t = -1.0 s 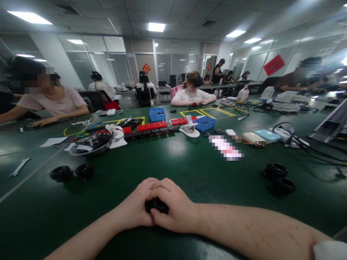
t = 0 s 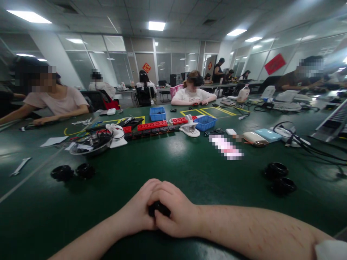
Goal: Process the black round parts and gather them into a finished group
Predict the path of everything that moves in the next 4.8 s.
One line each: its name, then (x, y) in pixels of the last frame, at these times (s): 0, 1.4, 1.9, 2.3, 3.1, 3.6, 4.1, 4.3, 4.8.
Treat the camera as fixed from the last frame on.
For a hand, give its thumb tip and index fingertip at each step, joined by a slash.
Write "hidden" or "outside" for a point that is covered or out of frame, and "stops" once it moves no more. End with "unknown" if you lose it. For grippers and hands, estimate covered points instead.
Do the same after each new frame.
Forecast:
black round threaded part: (159, 209) (156, 212) (158, 205) (157, 214) (158, 212) (158, 205) (156, 207) (158, 201) (157, 210)
left hand: (161, 218)/(170, 192) (159, 224)/(169, 189) (160, 214)/(166, 198) (159, 224)/(171, 191) (159, 222)/(168, 185) (162, 214)/(166, 191) (161, 217)/(171, 190) (164, 224)/(169, 187) (154, 223)/(168, 199)
right hand: (159, 214)/(150, 210) (152, 227)/(143, 206) (156, 211)/(149, 202) (154, 225)/(141, 214) (162, 220)/(145, 212) (153, 214)/(149, 202) (160, 217)/(144, 204) (155, 211)/(149, 194) (155, 218)/(146, 208)

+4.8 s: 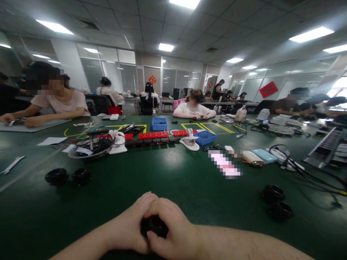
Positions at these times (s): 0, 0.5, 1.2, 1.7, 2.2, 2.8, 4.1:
black round threaded part: (155, 226) (156, 232) (155, 242) (158, 225) (155, 212) (157, 209) (156, 218)
left hand: (149, 241)/(166, 215) (156, 247)/(171, 208) unknown
right hand: (154, 236)/(145, 223) (148, 242)/(144, 223) outside/(139, 229) (147, 241)/(150, 218) (154, 225)/(149, 200) (153, 216)/(150, 204) (145, 232)/(148, 205)

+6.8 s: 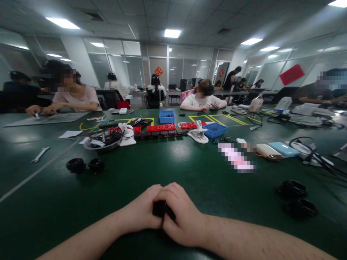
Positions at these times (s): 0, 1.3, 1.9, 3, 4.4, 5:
black round threaded part: (163, 209) (165, 210) (161, 213) (165, 209) (172, 248) (173, 219)
left hand: (164, 221)/(174, 199) (168, 221)/(173, 197) (159, 218)/(174, 195) (162, 218)/(173, 188) outside/(187, 220) (171, 231)/(170, 217)
right hand: (169, 218)/(155, 208) (156, 223)/(158, 200) (167, 223)/(154, 212) (170, 220)/(158, 201) outside/(157, 239) (172, 229)/(170, 212)

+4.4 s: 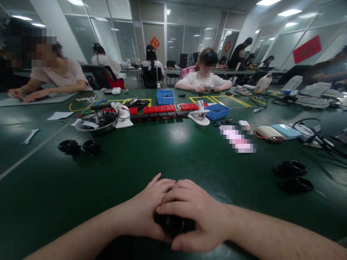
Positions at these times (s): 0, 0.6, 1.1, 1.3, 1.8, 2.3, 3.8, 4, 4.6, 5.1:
black round threaded part: (173, 222) (174, 196) (177, 197) (177, 197) (175, 211) (178, 207) (175, 212) (173, 219) (176, 214) (174, 220)
left hand: (169, 240)/(188, 197) (171, 206)/(170, 194) (173, 212)/(174, 180) (182, 213)/(174, 184) (172, 225)/(180, 207) (179, 234)/(175, 183) (172, 225)/(180, 204) (169, 228)/(180, 210) (181, 228)/(175, 202) (175, 234)/(184, 203)
right hand: (170, 247)/(158, 216) (173, 206)/(171, 190) (171, 217)/(167, 183) (168, 214)/(175, 189) (182, 224)/(161, 226) (168, 226)/(174, 194) (174, 227)/(166, 211) (181, 232)/(165, 232) (166, 244)/(167, 204) (183, 238)/(166, 232)

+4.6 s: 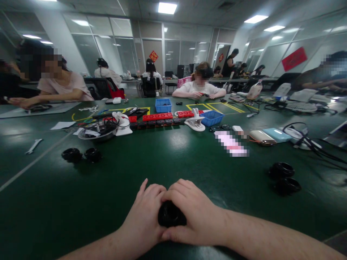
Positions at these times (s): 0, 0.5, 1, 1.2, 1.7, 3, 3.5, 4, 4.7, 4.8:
left hand: (177, 229)/(172, 204) (171, 235)/(180, 205) (178, 232)/(173, 200) (171, 227)/(175, 205) (169, 240)/(181, 191) (174, 242)/(173, 200) (165, 227)/(175, 210) (174, 237)/(173, 198) (165, 228)/(180, 202) (169, 238)/(180, 195)
right hand: (162, 242)/(163, 205) (176, 234)/(161, 229) (162, 243)/(162, 208) (169, 229)/(162, 218) (172, 234)/(157, 220) (163, 248)/(160, 209) (175, 230)/(163, 227) (164, 240)/(164, 203) (177, 228)/(160, 225) (175, 228)/(158, 215)

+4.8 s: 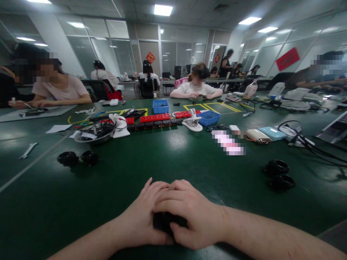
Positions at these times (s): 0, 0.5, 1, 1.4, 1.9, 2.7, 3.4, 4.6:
black round threaded part: (169, 220) (168, 210) (167, 217) (169, 213) (166, 217) (168, 211) (170, 212) (167, 217)
left hand: (167, 239)/(178, 195) (168, 222)/(168, 203) (163, 231)/(177, 196) (173, 230)/(170, 202) (162, 226)/(173, 214) (166, 221)/(169, 204) (176, 242)/(172, 195) (162, 228)/(171, 218)
right hand: (172, 228)/(155, 216) (163, 229)/(165, 206) (168, 229)/(154, 214) (162, 230)/(163, 205) (173, 225)/(159, 229) (166, 223)/(163, 209) (160, 231)/(161, 200) (173, 228)/(164, 232)

